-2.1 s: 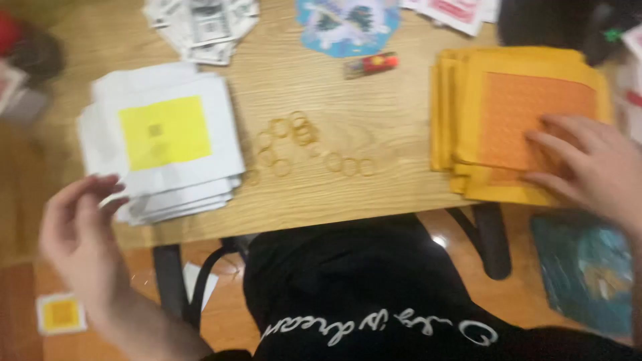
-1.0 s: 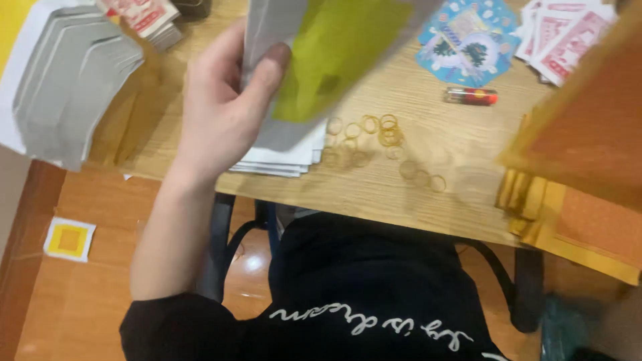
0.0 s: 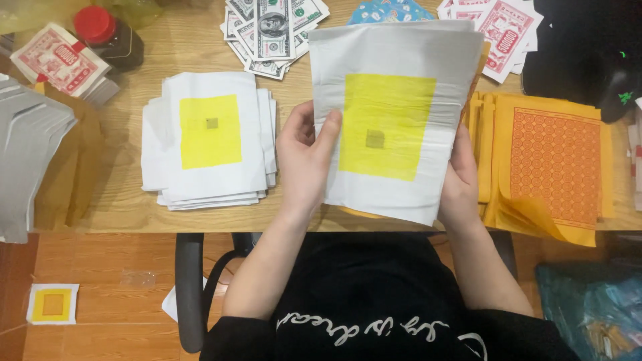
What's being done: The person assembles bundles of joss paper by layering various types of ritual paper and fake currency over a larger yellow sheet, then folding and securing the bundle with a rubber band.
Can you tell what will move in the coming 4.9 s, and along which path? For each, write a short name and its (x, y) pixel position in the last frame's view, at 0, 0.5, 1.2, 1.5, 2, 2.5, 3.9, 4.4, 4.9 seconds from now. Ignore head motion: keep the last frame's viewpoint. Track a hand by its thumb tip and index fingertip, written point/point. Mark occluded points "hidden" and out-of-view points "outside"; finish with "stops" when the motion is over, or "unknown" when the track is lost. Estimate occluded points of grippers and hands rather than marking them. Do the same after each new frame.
white joss paper with yellow square: (389, 125) (391, 135) (426, 145) (419, 152) (481, 238) (329, 151) (279, 81) (197, 100) (203, 136)
orange patterned joss paper: (396, 135) (404, 134) (417, 131) (413, 142) (422, 231) (306, 175) (286, 160) (209, 162) (192, 160)
blue joss banknotes: (394, 44) (394, 44) (394, 44) (394, 44) (394, 44) (392, 42) (274, 173) (199, 169) (179, 168)
fake dollar bills: (273, 25) (273, 25) (273, 25) (273, 25) (273, 25) (273, 25) (273, 25) (264, 35) (222, 62)
left hand: (340, 113)/(330, 100) (342, 124)/(332, 95) (328, 161)/(323, 116) (335, 157)/(348, 130) (382, 214)/(403, 190) (300, 179)/(300, 148) (277, 170)/(267, 144) (199, 171)/(193, 147) (184, 170)/(182, 146)
right hand: (435, 147)/(440, 113) (459, 168)/(443, 120) (491, 122)/(476, 87) (491, 161)/(474, 112) (501, 169)/(454, 201) (409, 36)/(409, 34) (319, 195)/(280, 185) (252, 33)/(273, 26) (225, 42)/(212, 34)

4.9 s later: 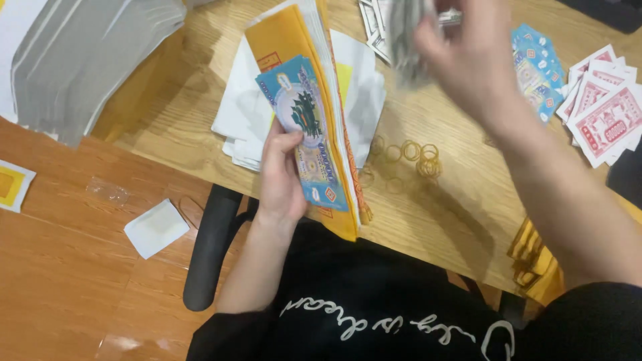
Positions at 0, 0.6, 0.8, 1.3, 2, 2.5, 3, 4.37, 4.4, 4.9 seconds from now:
white joss paper with yellow square: (331, 105) (333, 165) (333, 150) (361, 155) (339, 162) (360, 171) hidden (494, 153) (485, 152) hidden
orange patterned joss paper: (306, 125) (327, 163) (333, 155) (358, 158) (337, 167) (350, 167) (500, 201) (476, 193) (469, 188) (342, 146)
blue joss banknotes: (304, 133) (323, 167) (322, 137) (354, 141) (331, 151) (349, 181) (542, 217) (512, 229) (502, 226) (345, 167)
red and white joss note: (609, 122) (609, 122) (609, 122) (612, 131) (612, 121) (624, 135) (553, 218) (480, 232) (471, 230) (357, 174)
left hand: (297, 134)/(302, 106) (327, 176)/(330, 137) (330, 171)/(332, 158) (353, 175)/(360, 157) (331, 179)/(340, 156) (340, 176)/(347, 147) (478, 193)/(480, 153) (466, 218)/(451, 161) (462, 216)/(443, 157) (320, 149)/(336, 124)
right hand: (427, 20)/(425, 6) (454, 162)/(444, 134) outside/(635, 110) (618, 111)/(632, 105) (591, 107)/(586, 121) (633, 104)/outside (532, 249)/(519, 222) (489, 226)/(509, 204) (481, 224)/(504, 204) (448, 193)/(450, 175)

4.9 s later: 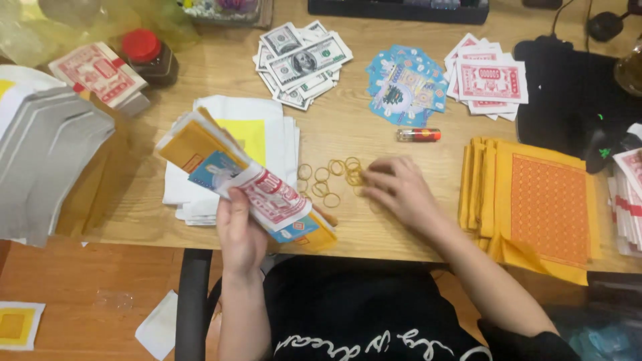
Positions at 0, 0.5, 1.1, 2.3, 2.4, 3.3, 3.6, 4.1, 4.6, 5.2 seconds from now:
white joss paper with yellow square: hidden hidden (340, 148) (383, 140) (395, 137) (487, 137) (480, 133) (470, 129) hidden hidden
orange patterned joss paper: (248, 180) (287, 191) (344, 212) (375, 199) (384, 192) (416, 173) (412, 155) (413, 196) outside outside
blue joss banknotes: (251, 196) (287, 200) (345, 223) (377, 211) (384, 204) (397, 195) (409, 168) (414, 205) outside hidden
red and white joss note: (271, 199) (302, 207) (353, 230) (377, 219) (384, 212) (386, 199) (403, 180) (408, 214) outside outside
rubber band: hidden (357, 172) (375, 190) (376, 207) (379, 198) (401, 167) (409, 155) (408, 214) outside hidden
left hand: (227, 188)/(239, 166) (268, 189)/(280, 171) (337, 202)/(345, 197) (381, 204)/(351, 174) (372, 203)/(344, 172) (304, 175)/(348, 183) (379, 184)/(366, 139) (391, 215)/(379, 193) (390, 238)/(402, 206) (255, 184)/(260, 167)
right hand: (365, 191)/(362, 176) (358, 180)/(358, 169) (369, 196)/(366, 189) (381, 210)/(385, 185) (395, 201)/(400, 176) (419, 189)/(421, 183) (422, 165)/(415, 154) (437, 182)/(427, 168) outside (602, 201)/(608, 189)

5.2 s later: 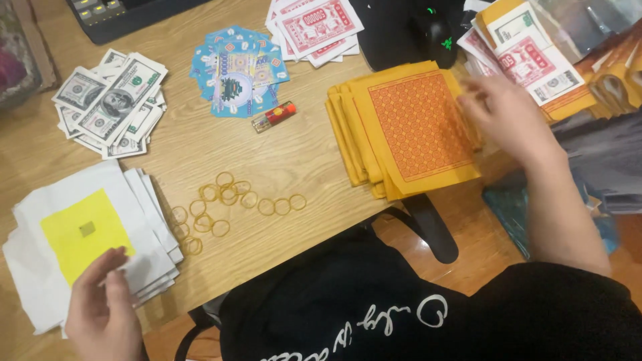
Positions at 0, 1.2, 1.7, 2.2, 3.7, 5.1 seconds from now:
white joss paper with yellow square: (87, 236) (105, 224) (104, 207) (210, 183) (324, 202) (201, 216)
orange patterned joss paper: (421, 128) hidden hidden (268, 156) (320, 169) (171, 240)
left hand: (115, 275)/(115, 253) (94, 251)/(47, 250) (88, 243)/(55, 210) (182, 209)/(207, 168) (257, 228)/(262, 200) (154, 243)/(166, 217)

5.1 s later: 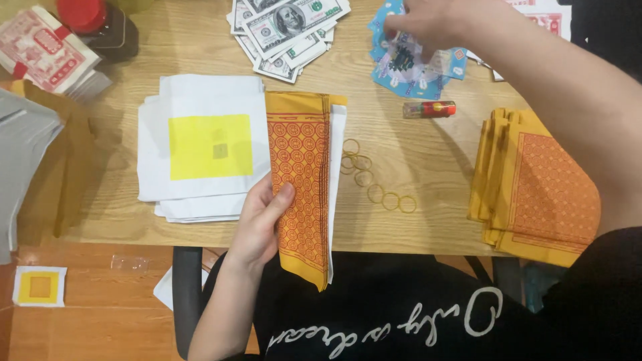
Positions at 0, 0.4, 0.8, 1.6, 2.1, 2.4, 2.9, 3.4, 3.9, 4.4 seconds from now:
white joss paper with yellow square: (336, 180) (332, 178) (333, 165) (240, 133) (227, 129) (233, 124) (281, 87) (320, 96) (354, 113) (329, 132)
orange patterned joss paper: (300, 189) (297, 186) (301, 169) (225, 160) (208, 160) (216, 157) (258, 127) (288, 134) (317, 147) (298, 156)
blue joss banknotes: (409, 50) (412, 54) (362, 84) (214, 176) (180, 172) (198, 167) (243, 146) (298, 161) (329, 173) (308, 174)
fake dollar bills: (296, 17) (296, 17) (296, 17) (296, 17) (305, 44) (312, 63) (322, 93) (340, 108) (362, 136) (336, 148)
red and white joss note: (542, 25) (542, 25) (542, 25) (542, 25) (542, 25) (542, 25) (542, 25) (542, 25) (542, 25) (520, 32)
left hand: (292, 187)/(303, 164) (290, 185)/(301, 164) (290, 171)/(292, 148) (240, 182)/(217, 160) (215, 181)/(201, 152) (220, 179)/(204, 153) (265, 149)/(246, 111) (293, 159)/(274, 115) (314, 179)/(295, 131) (300, 181)/(289, 150)
right hand: (428, 63)/(395, 32) (425, 53)/(424, 44) unknown

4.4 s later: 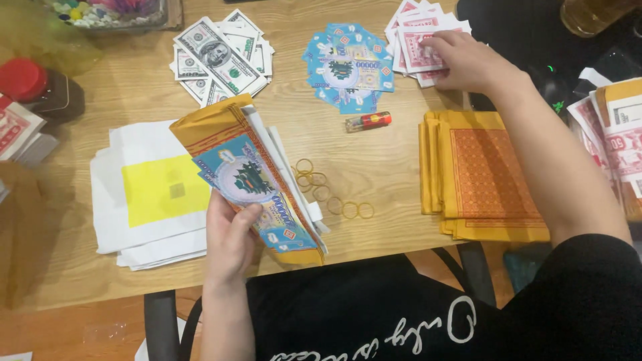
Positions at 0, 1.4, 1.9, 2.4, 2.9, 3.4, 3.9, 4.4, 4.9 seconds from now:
white joss paper with yellow square: (276, 155) (397, 148) hidden hidden hidden hidden hidden (323, 188) (318, 238)
orange patterned joss paper: (251, 183) (354, 171) (344, 165) (222, 176) (187, 226) (230, 222) (267, 217) (299, 225) (293, 264)
blue joss banknotes: (256, 196) (355, 181) (349, 169) (236, 194) (201, 238) (236, 230) (270, 226) (298, 230) (289, 257)
red and white joss note: (433, 47) (444, 179) (361, 182) (262, 202) (229, 238) (256, 232) (287, 230) (313, 232) (304, 280)
rubber band: hidden hidden hidden hidden hidden (302, 161) (309, 170) (333, 184) (333, 246)
left hand: (255, 205)/(241, 179) (350, 195)/(337, 148) (336, 184)/(328, 149) (235, 212)/(214, 176) (189, 246)/(162, 206) (222, 235)/(210, 197) (260, 225)/(245, 187) (293, 222)/(292, 194) (290, 263)/(301, 232)
right hand: (441, 83)/(424, 42) (391, 191)/(409, 154) (350, 260)/(363, 156) (335, 175)/(323, 164) (303, 162)/(300, 154) (301, 159)/(305, 152) (310, 167)/(308, 161) (328, 203)/(320, 185) (340, 247)/(338, 253)

